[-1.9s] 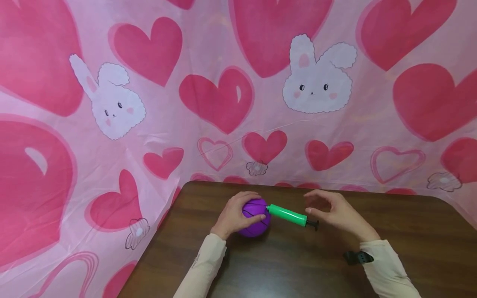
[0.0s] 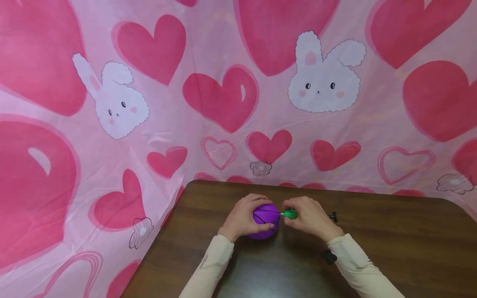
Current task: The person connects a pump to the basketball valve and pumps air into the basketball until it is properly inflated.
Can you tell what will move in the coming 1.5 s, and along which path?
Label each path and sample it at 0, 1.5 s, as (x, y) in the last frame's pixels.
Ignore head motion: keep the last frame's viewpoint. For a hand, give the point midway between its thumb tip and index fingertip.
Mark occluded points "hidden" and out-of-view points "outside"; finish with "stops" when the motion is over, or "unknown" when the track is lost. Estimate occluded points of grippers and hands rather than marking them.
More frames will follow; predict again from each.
green hand pump: (307, 216) (330, 223)
right hand: (284, 220) (309, 226)

